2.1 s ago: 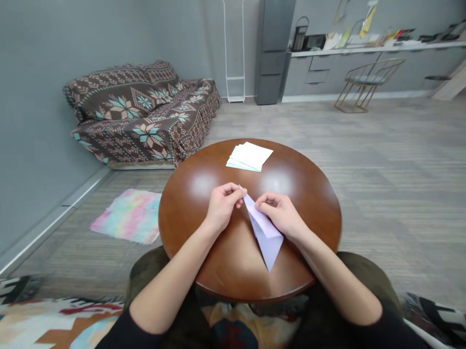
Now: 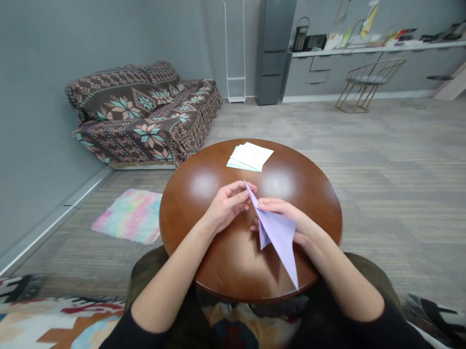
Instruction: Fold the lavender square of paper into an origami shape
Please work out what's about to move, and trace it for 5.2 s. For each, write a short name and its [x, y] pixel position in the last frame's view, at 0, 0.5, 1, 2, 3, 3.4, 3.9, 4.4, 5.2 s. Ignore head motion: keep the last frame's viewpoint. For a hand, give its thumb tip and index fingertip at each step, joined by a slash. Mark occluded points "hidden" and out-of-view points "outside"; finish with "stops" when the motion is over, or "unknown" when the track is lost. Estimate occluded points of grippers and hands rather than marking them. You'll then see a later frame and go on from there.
lavender origami paper: [277, 232] [261, 237] [269, 221] [269, 231] [265, 221] [265, 220] [260, 214] [265, 215] [262, 205]
left hand: [253, 193]/[255, 192] [256, 194]/[247, 198] [258, 198]/[255, 200] [245, 187]/[244, 190] [257, 202]/[249, 204] [257, 203]/[252, 206] [264, 205]/[255, 192] [260, 203]/[256, 188] [255, 200]/[256, 194]
right hand: [256, 208]/[259, 212] [254, 203]/[253, 212] [262, 201]/[260, 206] [258, 207]/[257, 213] [257, 199]/[261, 204] [260, 195]/[265, 201] [261, 196]/[255, 199] [270, 194]/[265, 195] [275, 188]/[278, 187]

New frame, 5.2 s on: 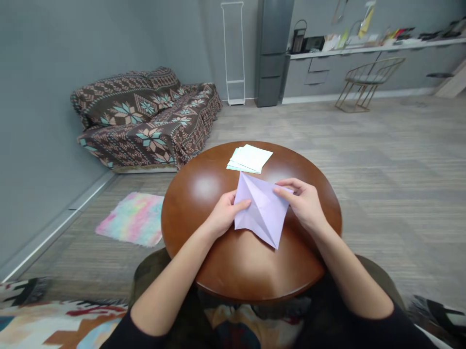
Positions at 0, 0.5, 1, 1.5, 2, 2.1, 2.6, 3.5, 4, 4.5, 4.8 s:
lavender origami paper: [261, 207] [259, 200] [265, 180] [259, 181] [255, 182] [254, 184] [265, 193] [259, 191] [262, 200] [265, 208] [265, 209]
left hand: [254, 201]/[255, 196] [246, 192]/[251, 186] [260, 202]/[259, 192] [254, 196]/[256, 192] [251, 196]/[252, 186] [253, 199]/[254, 190] [252, 201]/[261, 200] [251, 196]/[256, 194] [249, 198]/[249, 188] [255, 202]/[255, 186] [251, 197]/[248, 183]
right hand: [273, 190]/[276, 188] [271, 191]/[275, 194] [274, 188]/[280, 192] [270, 188]/[265, 197] [282, 195]/[272, 180] [280, 199]/[271, 177] [269, 206]/[268, 207] [267, 202]/[264, 195] [274, 193]/[270, 189] [267, 202]/[264, 192] [270, 199]/[266, 192]

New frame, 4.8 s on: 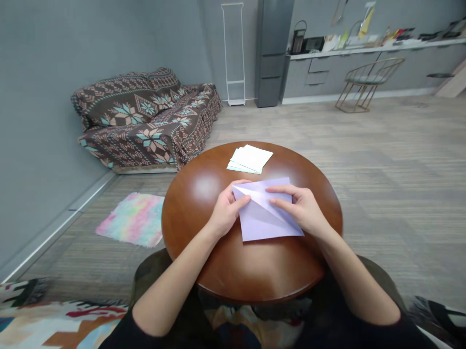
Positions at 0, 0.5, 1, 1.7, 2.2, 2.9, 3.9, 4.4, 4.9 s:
lavender origami paper: [266, 209] [263, 208] [257, 208] [254, 204] [252, 195] [259, 197] [253, 194] [252, 195] [256, 196]
left hand: [252, 198]/[249, 183] [249, 195]/[246, 180] [255, 202]/[250, 184] [246, 190]/[243, 191] [243, 188]/[250, 189] [256, 199]/[253, 191] [246, 190]/[245, 188] [241, 188]/[242, 187] [240, 187]/[243, 188]
right hand: [270, 200]/[266, 192] [272, 196]/[269, 188] [261, 211]/[259, 195] [256, 222]/[252, 198] [261, 206]/[258, 209] [268, 201]/[267, 203] [257, 195]/[260, 192] [256, 193]/[256, 199] [262, 193]/[261, 199]

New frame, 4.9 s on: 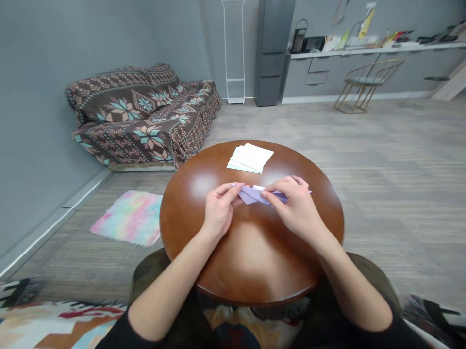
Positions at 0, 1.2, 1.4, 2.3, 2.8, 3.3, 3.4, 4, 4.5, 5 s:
lavender origami paper: [258, 196] [260, 198] [259, 199] [260, 200] [261, 204] [263, 213] [263, 213] [260, 206] [262, 207] [266, 213]
left hand: [242, 186]/[245, 187] [249, 192]/[248, 196] [248, 192]/[249, 196] [231, 182]/[233, 184] [246, 191]/[244, 194] [248, 195]/[246, 200] [252, 197]/[248, 204] [255, 198]/[255, 198] [256, 199]/[256, 199] [261, 204]/[259, 205]
right hand: [264, 193]/[263, 199] [267, 196]/[266, 203] [267, 197]/[265, 204] [267, 199]/[266, 206] [267, 202]/[267, 211] [260, 208]/[262, 217] [259, 207]/[260, 214] [261, 201]/[261, 208] [263, 201]/[261, 208] [259, 209]/[261, 214]

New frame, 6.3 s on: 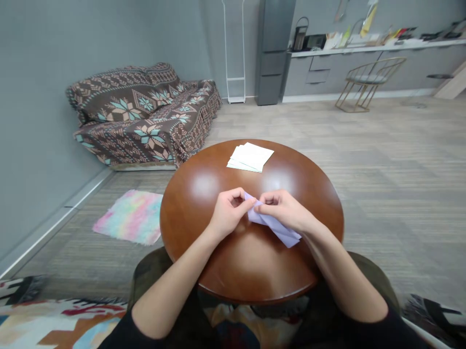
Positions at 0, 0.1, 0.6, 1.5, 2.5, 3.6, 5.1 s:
lavender origami paper: [272, 221] [266, 217] [261, 214] [263, 219] [262, 210] [256, 203] [264, 196]
left hand: [257, 199]/[250, 207] [255, 197]/[248, 206] [252, 196]/[245, 205] [248, 197]/[239, 203] [256, 202]/[255, 201] [254, 197]/[252, 191] [254, 201]/[253, 191]
right hand: [257, 211]/[264, 216] [258, 213]/[267, 217] [262, 217]/[268, 219] [254, 220]/[266, 222] [256, 204]/[260, 210] [261, 195]/[267, 175] [285, 192]/[283, 184]

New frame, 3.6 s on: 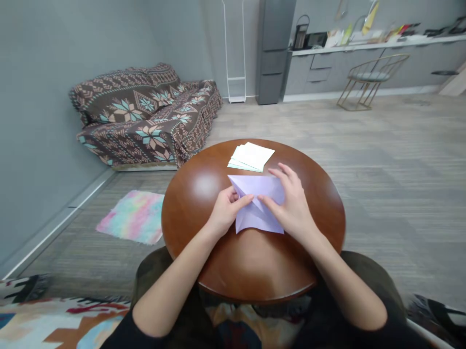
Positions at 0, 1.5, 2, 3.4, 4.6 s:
lavender origami paper: [257, 203] [264, 196] [265, 197] [253, 191] [253, 212]
right hand: [262, 195]/[268, 175] [286, 192]/[283, 184] [286, 191]/[286, 190] [259, 205]/[251, 198] [258, 200]/[260, 206]

